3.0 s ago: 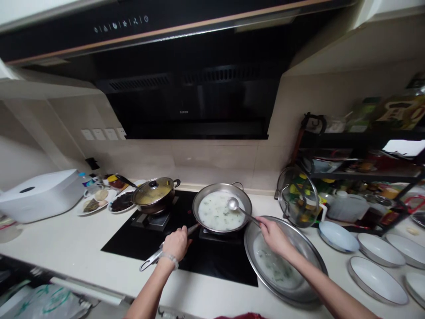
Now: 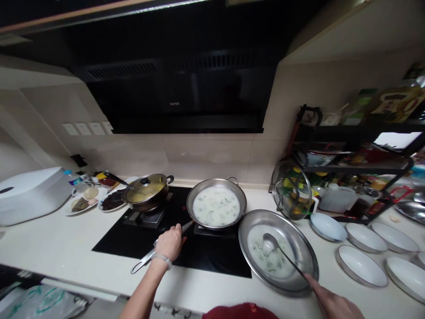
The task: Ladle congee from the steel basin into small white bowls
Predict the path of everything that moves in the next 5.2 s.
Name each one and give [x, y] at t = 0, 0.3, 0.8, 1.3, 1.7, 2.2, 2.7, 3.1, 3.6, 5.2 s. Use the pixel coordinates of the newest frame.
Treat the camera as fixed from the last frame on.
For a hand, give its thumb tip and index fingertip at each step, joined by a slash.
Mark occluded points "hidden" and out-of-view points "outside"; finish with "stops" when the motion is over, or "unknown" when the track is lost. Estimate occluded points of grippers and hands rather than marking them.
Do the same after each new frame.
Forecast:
long-handled steel ladle: [285, 255] [288, 235] [242, 215] [236, 215] [234, 219] [237, 221] [244, 223] [276, 240] [294, 252] [237, 215]
right hand: [317, 297]/[303, 277] [316, 262]/[305, 251] [257, 225]/[249, 219] [251, 219]/[243, 217] [248, 221]/[241, 221] [253, 223]/[247, 222] [261, 227]/[256, 225] [302, 254]/[292, 249] [321, 293]/[308, 272] [248, 218]/[241, 217]

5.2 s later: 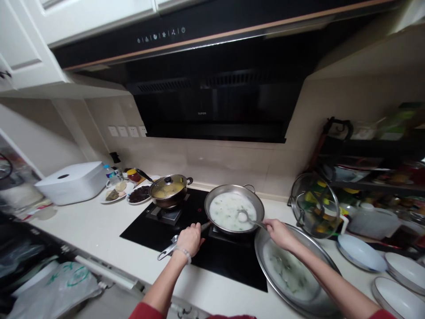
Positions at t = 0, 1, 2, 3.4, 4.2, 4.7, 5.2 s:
long-handled steel ladle: [255, 222] [255, 226] [319, 278] [245, 220] [247, 221] [254, 226] [250, 222]
right hand: [267, 226]/[259, 225] [270, 231]/[264, 229] outside/[335, 305] [260, 226]/[254, 224] [261, 226]/[256, 224] [270, 233]/[265, 231] unknown

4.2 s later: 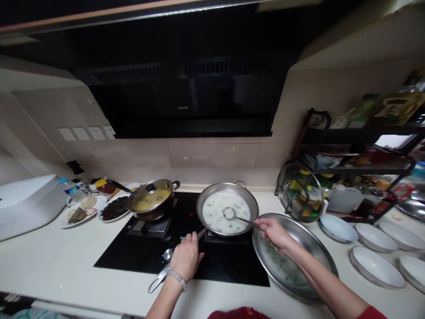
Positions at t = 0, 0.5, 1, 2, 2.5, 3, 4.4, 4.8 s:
long-handled steel ladle: [244, 221] [252, 225] [248, 222] [239, 217] [238, 220] [241, 223] hidden [254, 223]
right hand: [260, 224]/[253, 223] [270, 231]/[264, 229] unknown

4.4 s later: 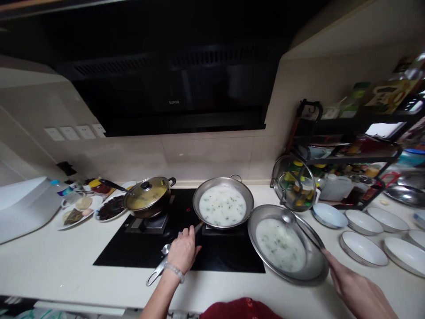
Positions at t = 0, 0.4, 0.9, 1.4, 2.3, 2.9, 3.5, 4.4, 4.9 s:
long-handled steel ladle: hidden [249, 215] [236, 217] [239, 217] [279, 229] [304, 243] [240, 209] [237, 215] [241, 219]

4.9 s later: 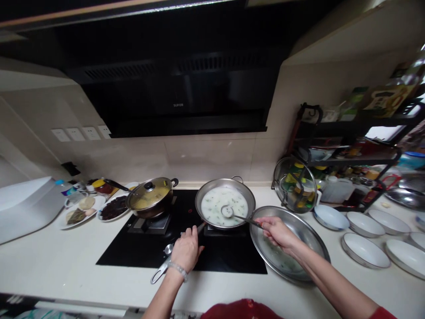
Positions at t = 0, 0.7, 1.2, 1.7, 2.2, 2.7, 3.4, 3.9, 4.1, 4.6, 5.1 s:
long-handled steel ladle: [244, 219] [302, 247] [298, 224] [244, 216] [241, 217] [246, 217] [300, 248] [302, 237] [276, 222] [242, 217] [243, 218]
right hand: [261, 223]/[254, 221] [328, 264]/[318, 259] [324, 252]/[315, 239] [259, 225]/[252, 218] [256, 219]/[248, 218] [263, 222]/[258, 220] [325, 269]/[313, 260] [328, 262]/[318, 251] [302, 242]/[292, 233] [255, 224]/[248, 219] unknown

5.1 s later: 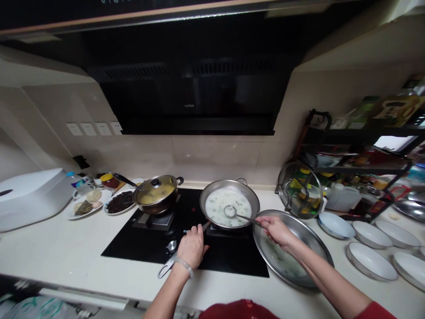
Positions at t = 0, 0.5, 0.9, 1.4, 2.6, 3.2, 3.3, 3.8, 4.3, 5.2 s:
long-handled steel ladle: [248, 219] [249, 220] [273, 227] [308, 259] [246, 216] [250, 218] [250, 219] [269, 226] [310, 256] [250, 213]

